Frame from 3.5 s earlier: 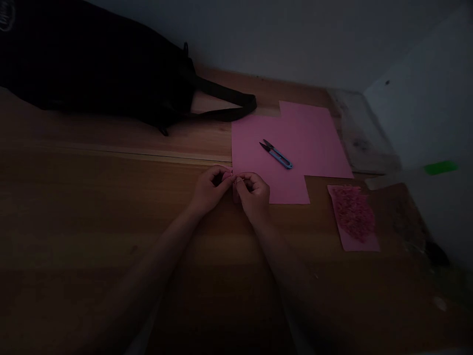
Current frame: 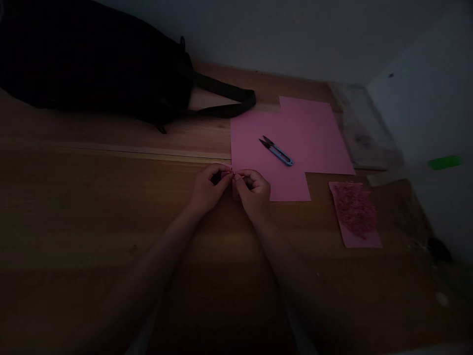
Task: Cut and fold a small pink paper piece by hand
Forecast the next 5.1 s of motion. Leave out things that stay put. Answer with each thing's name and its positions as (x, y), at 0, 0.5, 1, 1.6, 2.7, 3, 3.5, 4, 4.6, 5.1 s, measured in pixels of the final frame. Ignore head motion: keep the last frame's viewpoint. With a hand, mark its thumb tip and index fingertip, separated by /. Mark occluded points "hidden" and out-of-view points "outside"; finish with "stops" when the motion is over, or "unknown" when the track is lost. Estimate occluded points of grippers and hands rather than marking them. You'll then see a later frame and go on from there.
left hand: (230, 175)/(232, 173) (229, 175)/(232, 173) (229, 175)/(232, 172) (229, 175)/(233, 173) (229, 177)/(233, 175) (229, 177)/(233, 175) (230, 176)/(233, 175) (226, 181)/(233, 173) (228, 179)/(232, 176) (228, 160)/(230, 155)

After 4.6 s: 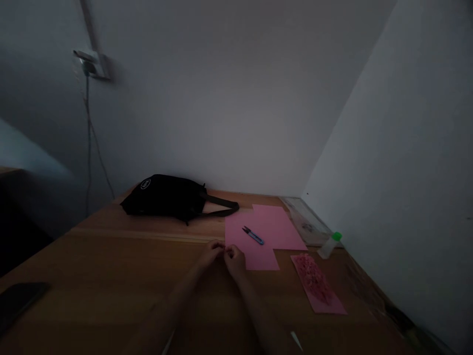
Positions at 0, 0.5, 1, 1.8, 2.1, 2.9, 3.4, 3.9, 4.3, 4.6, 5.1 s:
left hand: (223, 250)/(225, 249) (223, 239)/(224, 236) (225, 251)/(227, 251) (222, 253)/(224, 253) (221, 250)/(221, 251) (222, 249)/(219, 252) (223, 249)/(220, 253) (225, 249)/(223, 254) (224, 249)/(222, 253) (223, 248)/(222, 252) (220, 245)/(220, 251)

